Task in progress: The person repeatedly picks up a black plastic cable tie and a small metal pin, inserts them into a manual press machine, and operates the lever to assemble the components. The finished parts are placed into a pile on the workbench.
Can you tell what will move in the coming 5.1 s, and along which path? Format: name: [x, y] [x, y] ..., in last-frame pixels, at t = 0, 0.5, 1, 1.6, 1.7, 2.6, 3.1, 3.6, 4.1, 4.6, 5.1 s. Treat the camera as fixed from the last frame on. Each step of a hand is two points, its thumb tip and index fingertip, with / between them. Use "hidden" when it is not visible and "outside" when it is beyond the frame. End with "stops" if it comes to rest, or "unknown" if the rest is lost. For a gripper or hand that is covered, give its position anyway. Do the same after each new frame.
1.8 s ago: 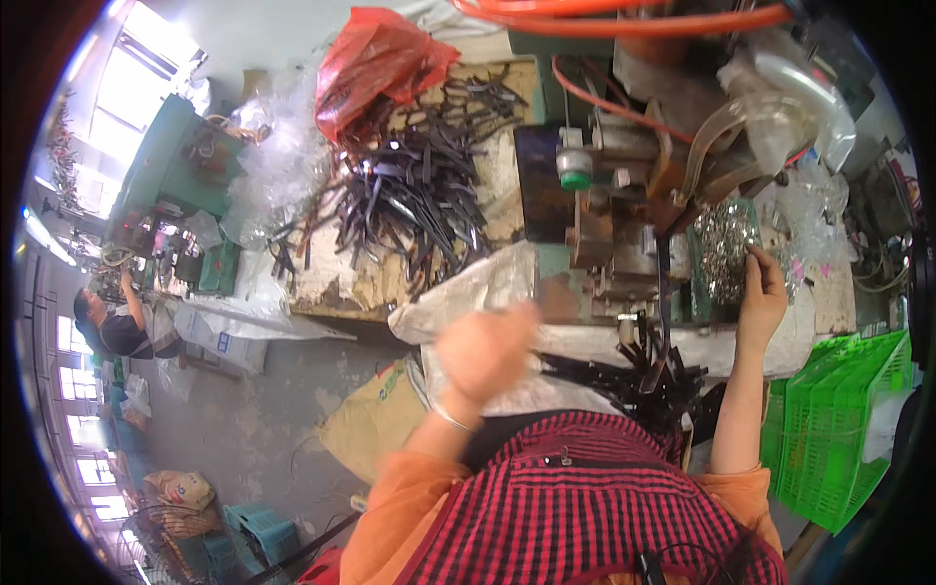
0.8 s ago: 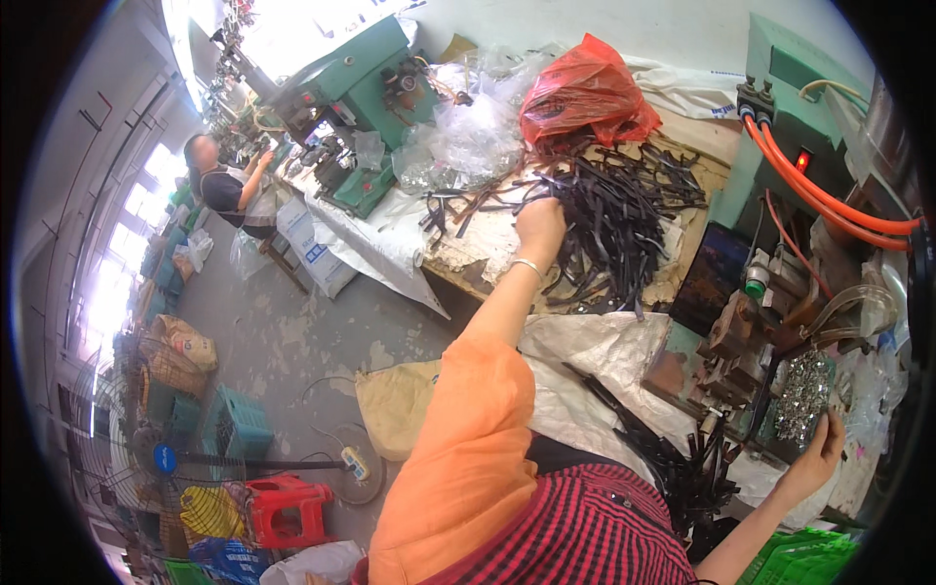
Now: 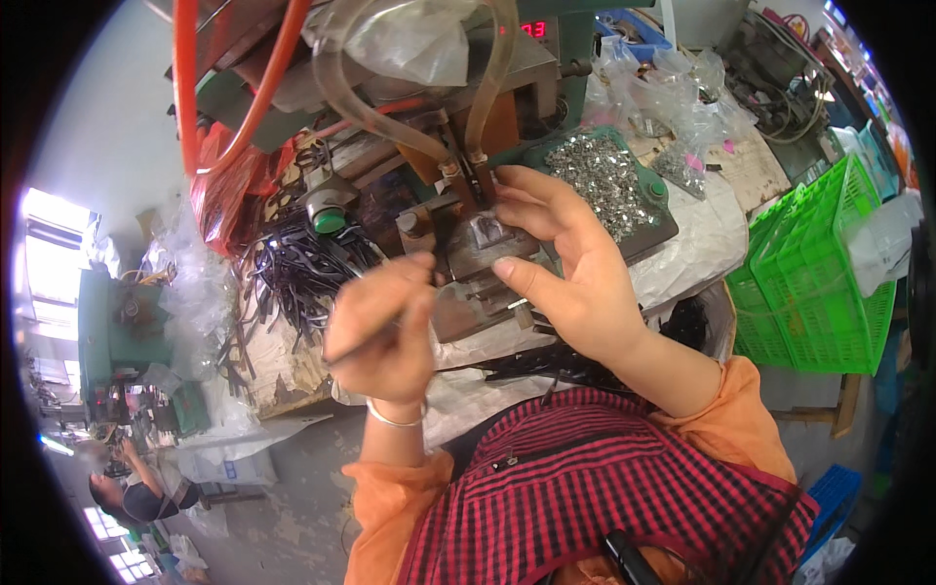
black plastic strip: [373, 336] [518, 282] [552, 264] [552, 264] [552, 264] hidden hidden hidden hidden hidden hidden
black plastic strip: hidden hidden hidden hidden hidden [348, 322] [508, 277] [507, 287] [507, 287] [507, 287] hidden
left hand: [433, 282]/[422, 279] [535, 291]/[530, 284] [387, 354]/[381, 347] [324, 288]/[323, 269] [310, 286]/[305, 269] [366, 300]/[367, 234] [538, 312]/[537, 298] [286, 285]/[258, 273] [290, 255]/[286, 253] [287, 327]/[280, 332] [307, 278]/[308, 285]
right hand: [503, 259]/[510, 179] [612, 187]/[615, 183] [613, 180]/[615, 169] [665, 208]/[662, 196] [677, 218]/[673, 205] [509, 230]/[500, 172] [605, 192]/[615, 186] [634, 177]/[632, 172] [618, 162]/[614, 152] [574, 208]/[571, 186] [497, 209]/[505, 169]

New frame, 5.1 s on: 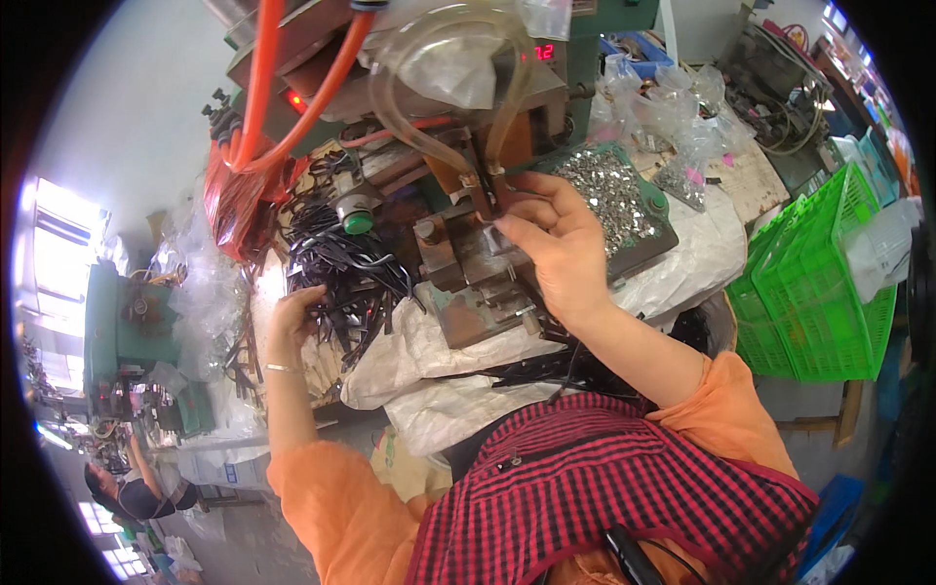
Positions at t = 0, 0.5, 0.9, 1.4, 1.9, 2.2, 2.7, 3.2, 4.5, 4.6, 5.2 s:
black plastic strip: hidden [266, 287] [523, 293] [519, 287] [519, 287] [519, 287] [519, 287] hidden hidden hidden hidden
black plastic strip: hidden hidden hidden hidden hidden [319, 285] [367, 299] [422, 325] [524, 289] stops
left hand: [318, 286]/[319, 292] [289, 278]/[289, 273] [538, 305]/[535, 296] [491, 349]/[488, 342] [353, 292]/[351, 283] [325, 290]/[321, 284] [354, 284]/[376, 291] [444, 288]/[447, 284] [315, 290]/[311, 287] [314, 297]/[311, 295] [317, 286]/[337, 286]
right hand: [506, 220]/[513, 184] [644, 257]/[655, 237] [612, 199]/[618, 197] [597, 200]/[599, 190] [602, 194]/[604, 184] [626, 198]/[624, 185] [520, 223]/[528, 185] [546, 237]/[540, 200] [625, 183]/[623, 172] [620, 180]/[619, 169] [553, 204]/[559, 177]

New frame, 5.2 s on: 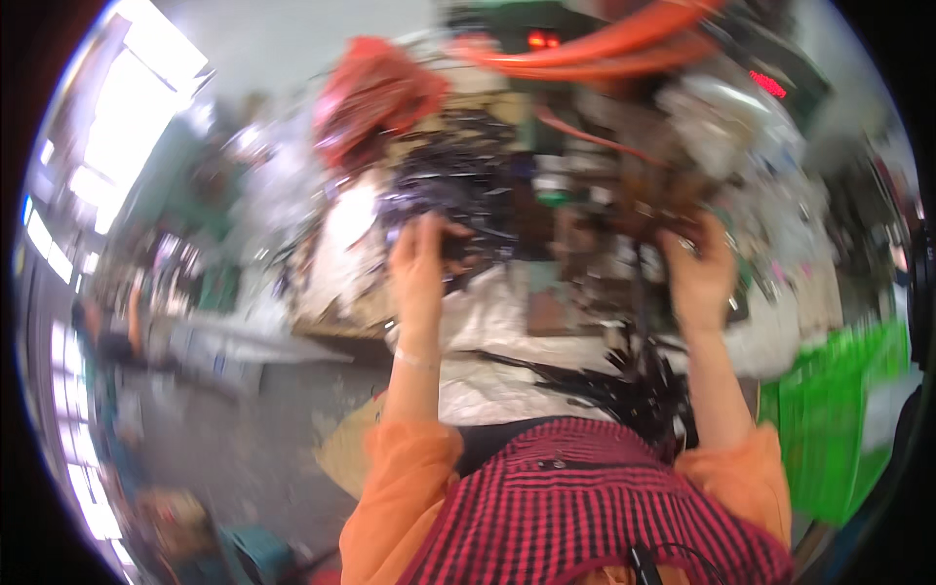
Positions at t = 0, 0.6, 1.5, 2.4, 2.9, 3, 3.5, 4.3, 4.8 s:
black plastic strip: [443, 238] [589, 290] [644, 308] [644, 308] [644, 308] [644, 308] hidden hidden hidden
black plastic strip: hidden hidden hidden hidden [514, 208] [505, 201] [640, 302] stops
left hand: [430, 219]/[447, 228] [613, 282]/[619, 277] [382, 219]/[369, 206] [395, 228]/[399, 214] [529, 209]/[523, 196] [540, 203]/[533, 192] [644, 340]/[651, 330] [466, 226]/[468, 216] [413, 205]/[411, 203]
right hand: [677, 244]/[689, 223] [665, 271]/[672, 232] [715, 258]/[719, 251] [709, 271]/[709, 259] [648, 238]/[661, 212] [642, 246]/[656, 210] [715, 271]/[721, 267] [723, 242]/[723, 235] [736, 298]/[737, 289]

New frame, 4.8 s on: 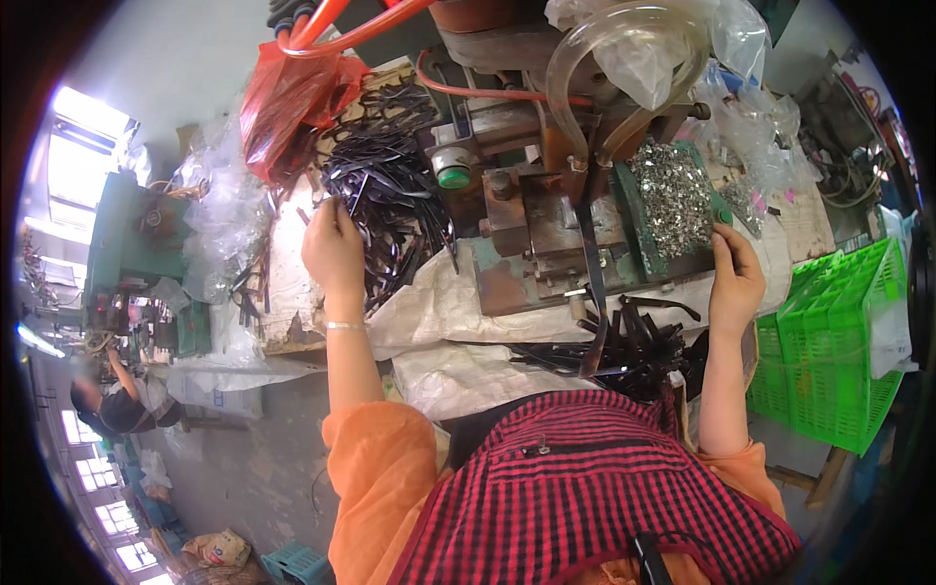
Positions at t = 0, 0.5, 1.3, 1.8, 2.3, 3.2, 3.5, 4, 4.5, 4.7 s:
black plastic strip: [333, 202] [401, 243] [452, 178] [585, 256] [596, 270] [596, 276] [596, 276] [596, 276] hidden hidden
black plastic strip: hidden hidden hidden hidden hidden hidden [366, 199] [368, 252] [590, 276] [590, 270]
left hand: [341, 205]/[340, 203] [398, 235]/[404, 231] [429, 175]/[435, 176] [592, 296]/[599, 283] [609, 308]/[615, 296] [355, 202]/[348, 198] [365, 209]/[366, 197] [380, 222]/[383, 206] [594, 291]/[596, 281] [598, 284]/[601, 279]
right hand: [713, 237]/[712, 226] [594, 198]/[610, 166] [640, 223]/[606, 151] [672, 207]/[681, 200] [663, 205]/[672, 196] [704, 214]/[704, 203] [675, 222]/[671, 207] [592, 189]/[596, 146] [678, 218]/[687, 200] [683, 203]/[689, 197]

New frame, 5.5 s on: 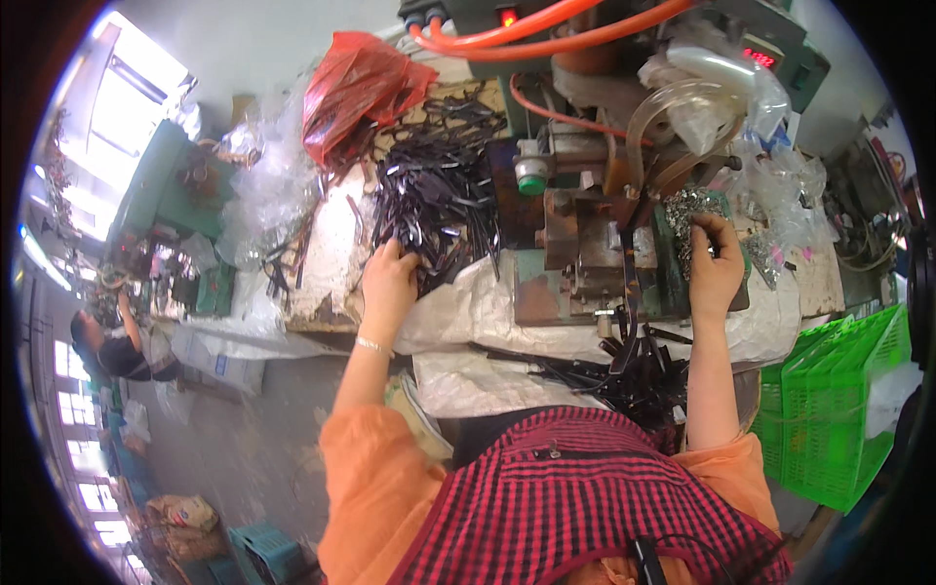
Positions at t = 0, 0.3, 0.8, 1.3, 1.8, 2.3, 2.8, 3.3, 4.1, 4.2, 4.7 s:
black plastic strip: hidden hidden [354, 198] [524, 287] [625, 287] [633, 288] [633, 288] [633, 288] hidden hidden hidden
black plastic strip: hidden hidden hidden hidden hidden hidden hidden [398, 180] [634, 285] [632, 281] [633, 294]
left hand: [407, 262]/[416, 254] [331, 207]/[328, 209] [372, 191]/[369, 204] [549, 288]/[542, 274] [638, 324]/[642, 313] [375, 193]/[363, 183] [383, 199]/[386, 184] [407, 189]/[407, 180] [633, 311]/[639, 301] [633, 310]/[638, 301] [464, 228]/[458, 226]
right hand: [699, 232]/[701, 222] [719, 251]/[719, 240] [667, 234]/[668, 215] [629, 228]/[647, 187] [696, 253]/[702, 245] [719, 246]/[721, 241] [700, 231]/[703, 223] [649, 226]/[656, 209] [686, 246]/[698, 227] [697, 257]/[709, 243] [753, 257]/[747, 249]

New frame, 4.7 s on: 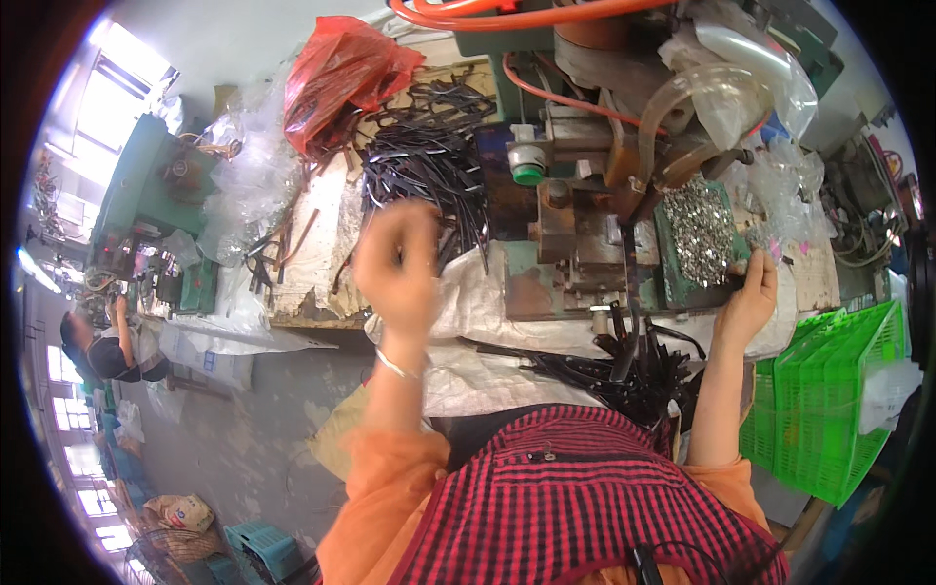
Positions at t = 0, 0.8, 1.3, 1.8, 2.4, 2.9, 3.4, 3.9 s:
black plastic strip: hidden [380, 251] [414, 226] [632, 281] [630, 290] stops
black plastic strip: hidden hidden hidden hidden hidden hidden [398, 189] [388, 223]
left hand: [445, 221]/[438, 220] [382, 258]/[374, 243] [432, 217]/[442, 206] [635, 314]/[637, 304] [549, 337]/[551, 327] [383, 208]/[377, 201] [416, 206]/[418, 185] [484, 193]/[483, 180]
right hand: [750, 247]/[743, 238] [727, 276]/[729, 260] [636, 218]/[657, 180] [671, 236]/[680, 211] [699, 225]/[704, 219] [718, 232]/[719, 223] [680, 225]/[679, 209] [631, 215]/[651, 175]

